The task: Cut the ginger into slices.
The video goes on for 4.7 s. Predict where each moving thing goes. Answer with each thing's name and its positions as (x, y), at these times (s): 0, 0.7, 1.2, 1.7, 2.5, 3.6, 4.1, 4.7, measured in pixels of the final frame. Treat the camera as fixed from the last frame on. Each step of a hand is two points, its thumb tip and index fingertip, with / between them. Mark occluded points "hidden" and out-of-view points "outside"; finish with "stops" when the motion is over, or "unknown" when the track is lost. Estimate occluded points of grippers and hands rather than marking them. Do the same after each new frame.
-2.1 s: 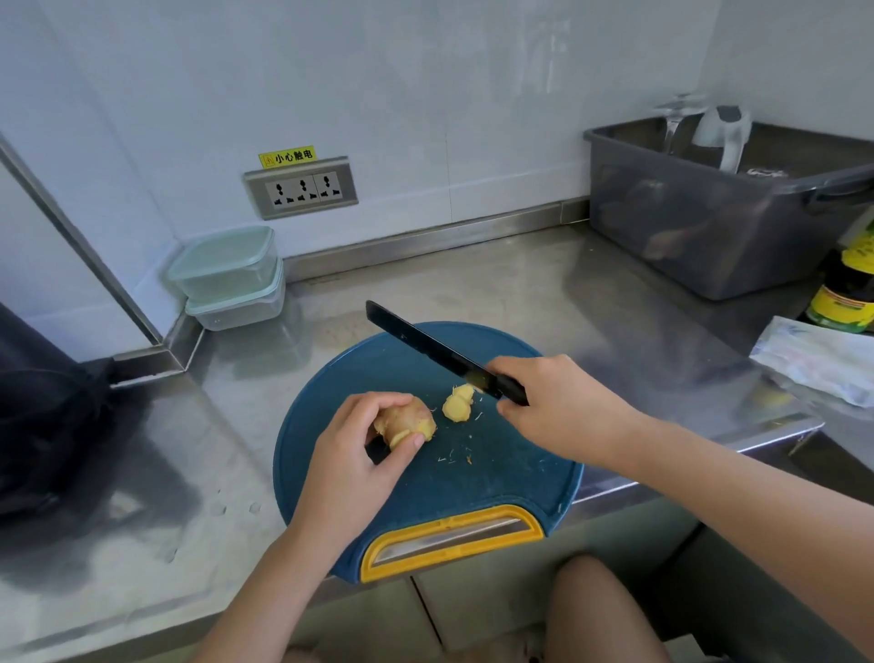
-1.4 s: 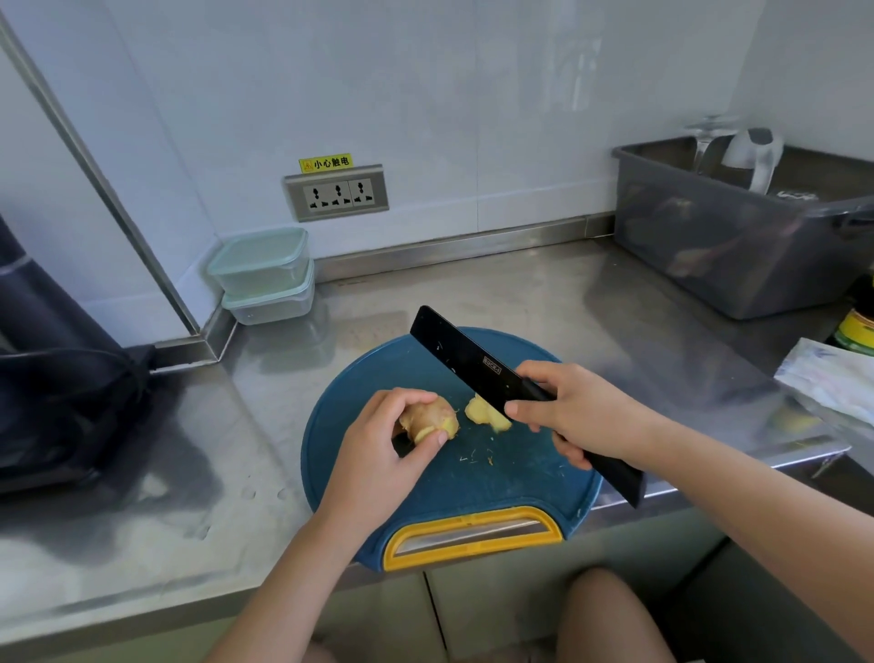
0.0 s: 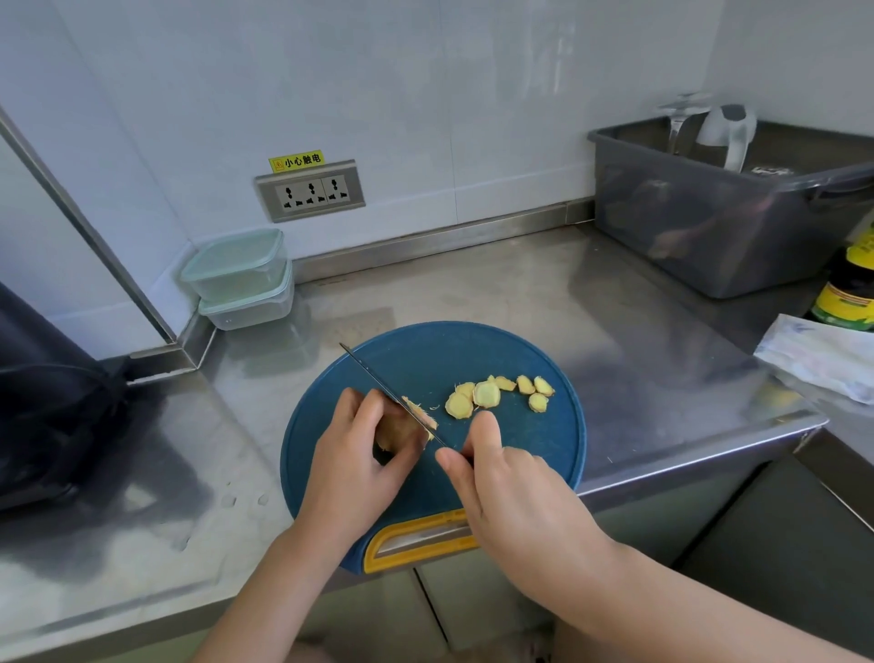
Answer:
black kitchen knife: (430, 433) (447, 422) (454, 424) (455, 420) (453, 430) (459, 435) (449, 422) (434, 412)
left hand: (425, 436)/(405, 401) (427, 436)/(410, 423) (428, 429)/(414, 416) (426, 428)/(411, 419) (429, 429)/(414, 414) (425, 428)/(411, 408) stops
right hand: (431, 452)/(457, 453) (454, 413)/(472, 444) (454, 393)/(460, 438) (445, 389)/(458, 438) (450, 399)/(459, 445) (454, 412)/(463, 455) (452, 404)/(456, 433) (445, 388)/(442, 421)

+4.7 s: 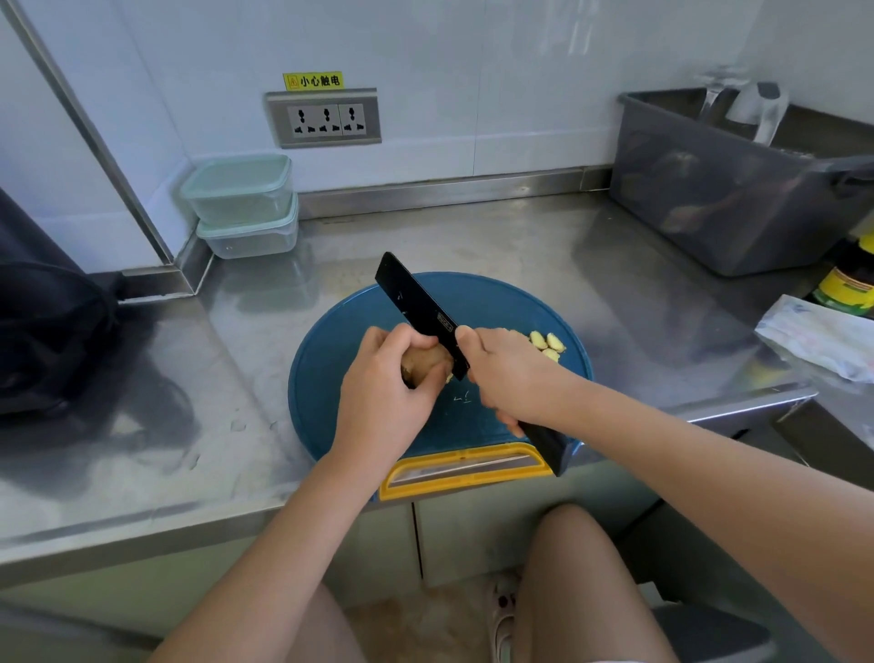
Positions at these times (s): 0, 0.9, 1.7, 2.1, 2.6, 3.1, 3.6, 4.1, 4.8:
black kitchen knife: (462, 353) (475, 377) (529, 320) (473, 361) (478, 362) (469, 362) (469, 354) (475, 367) (481, 383)
left hand: (450, 363)/(437, 343) (439, 361)/(424, 340) (436, 362)/(426, 341) (449, 368)/(432, 350) stops
right hand: (474, 330)/(470, 361) (472, 344)/(479, 379) (516, 298)/(529, 334) (468, 344)/(482, 373) (472, 340)/(490, 375) (473, 334)/(469, 370) (466, 319)/(476, 374) (470, 335)/(477, 387) (475, 361)/(484, 426)

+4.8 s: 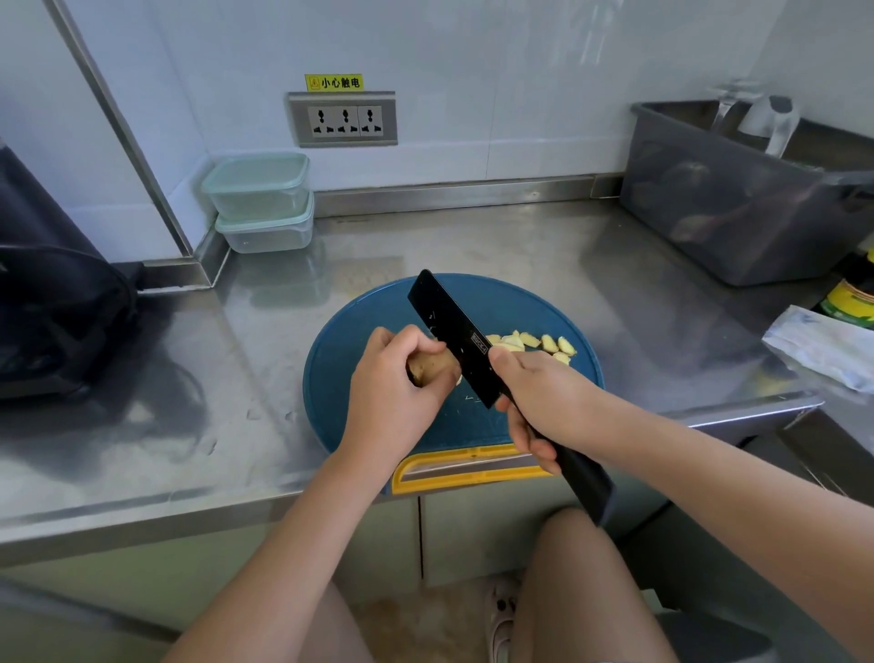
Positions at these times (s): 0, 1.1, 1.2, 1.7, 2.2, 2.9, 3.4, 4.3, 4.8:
black kitchen knife: (493, 380) (474, 374) (473, 368) (488, 387) (459, 358) (544, 343) (524, 342) (480, 373) (482, 377)
left hand: (461, 367)/(443, 353) (458, 363)/(443, 348) (458, 361)/(443, 347) (460, 369)/(443, 351) (457, 368)/(439, 349) (459, 369)/(440, 347) (446, 382)/(435, 356) stops
right hand: (488, 358)/(495, 422) (477, 345)/(478, 388) (467, 339)/(471, 385) (476, 364)/(497, 433) (455, 333)/(466, 390) (515, 350)/(542, 372) (511, 339)/(543, 365) (490, 388)/(510, 426) (495, 388)/(504, 429)

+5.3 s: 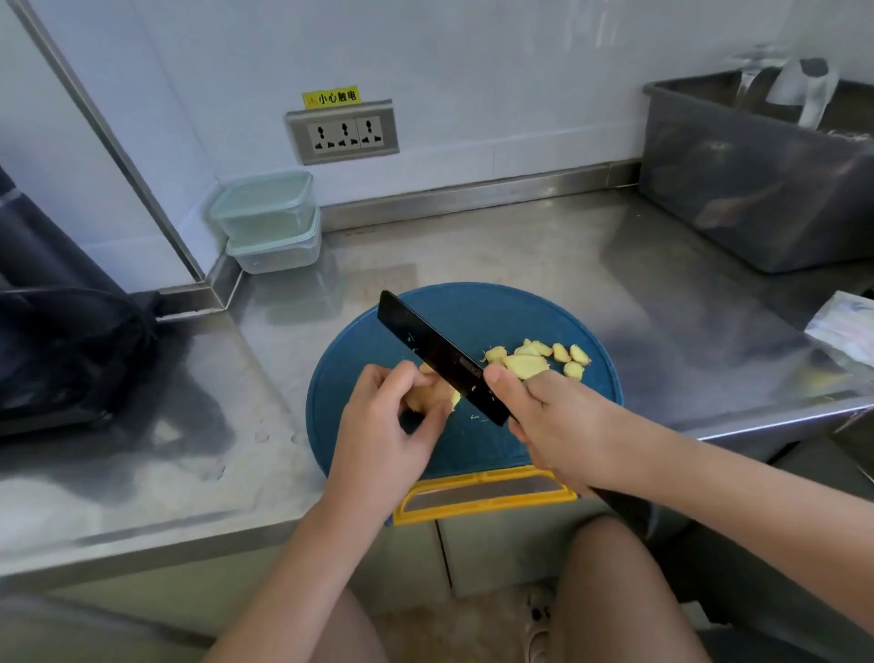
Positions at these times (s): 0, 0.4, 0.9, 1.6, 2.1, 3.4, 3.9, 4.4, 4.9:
black kitchen knife: (492, 399) (478, 397) (473, 387) (497, 416) (479, 426) (455, 408) (474, 435) (467, 421) (445, 393)
piece of ginger root: (430, 392) (431, 398) (430, 394) (429, 392) (413, 401) stops
left hand: (451, 404)/(434, 392) (450, 407)/(439, 392) (450, 400)/(433, 392) (454, 395)/(423, 367) (439, 407)/(406, 383) (437, 412)/(402, 388) stops
right hand: (485, 365)/(521, 431) (470, 366)/(507, 433) (460, 353)/(495, 416) (482, 383)/(529, 454) (464, 392)/(509, 461) (450, 372)/(468, 419) (464, 391)/(485, 444) (455, 389)/(472, 426) (454, 374)/(446, 354)

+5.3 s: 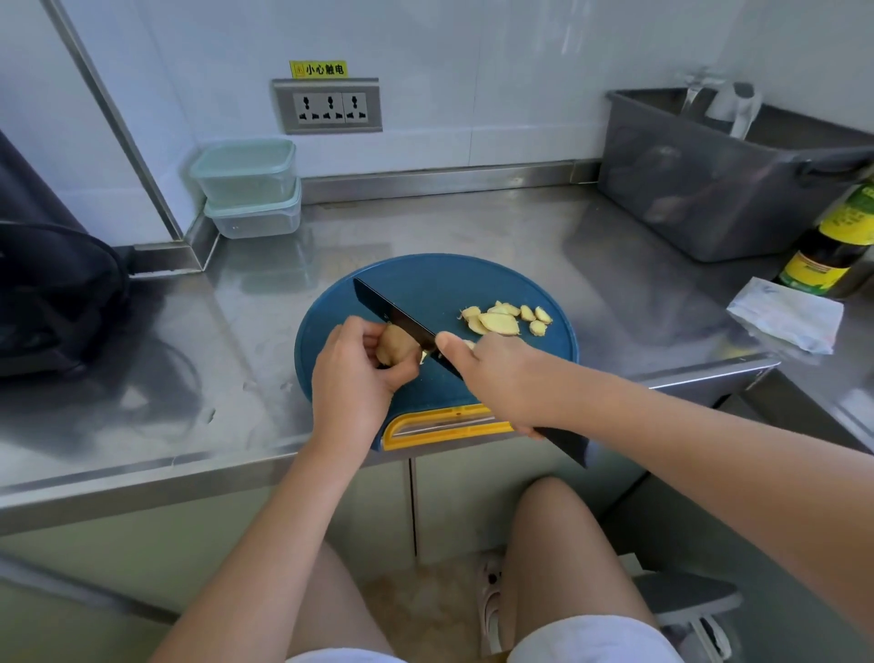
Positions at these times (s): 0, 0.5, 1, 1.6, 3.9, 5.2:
black kitchen knife: (455, 364) (454, 363) (415, 340) (441, 360) (413, 364) (477, 339)
piece of ginger root: (397, 347) (396, 348) (391, 349) (398, 351) (392, 374) (417, 347)
left hand: (418, 356)/(388, 335) (422, 354)/(385, 337) (416, 360)/(385, 346) (423, 360)/(390, 344) (428, 382)/(390, 373) (444, 358)/(408, 332)
right hand: (483, 374)/(464, 312) (468, 360)/(460, 301) (431, 337)/(397, 291) (456, 365)/(421, 316) (427, 364)/(426, 348) (462, 313)/(496, 381)

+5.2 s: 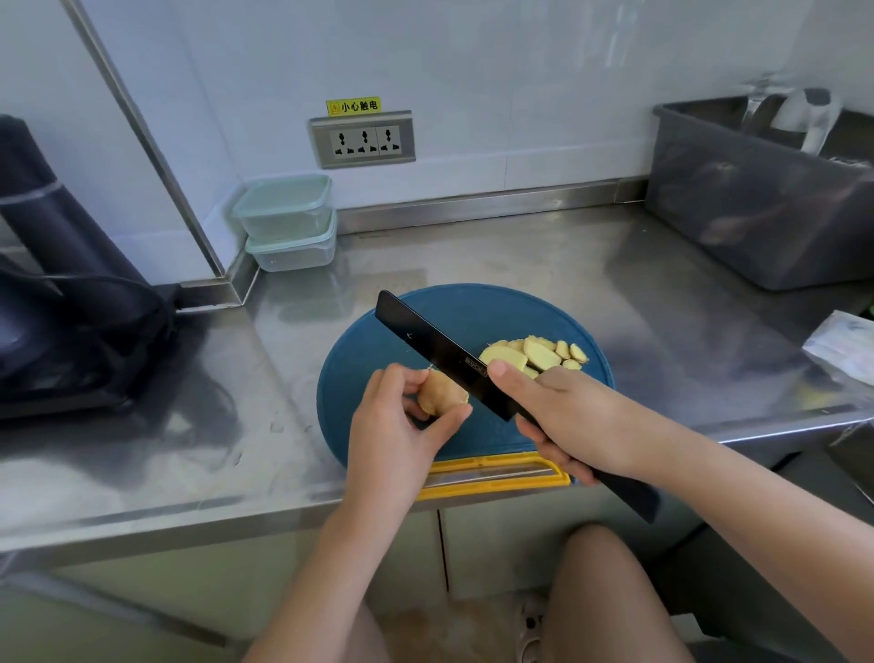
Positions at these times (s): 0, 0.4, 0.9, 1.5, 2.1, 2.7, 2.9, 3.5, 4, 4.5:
black kitchen knife: (503, 394) (496, 394) (495, 398) (495, 398) (480, 399) (464, 389) (492, 414) (508, 430) (472, 403) (501, 421)
right hand: (486, 365)/(524, 440) (484, 368)/(531, 438) (481, 369)/(524, 443) (482, 371)/(530, 442) (470, 372)/(514, 437) (439, 356)/(485, 419) (466, 383)/(513, 452) (474, 396)/(525, 466) (447, 368)/(497, 442) (467, 386)/(520, 449)

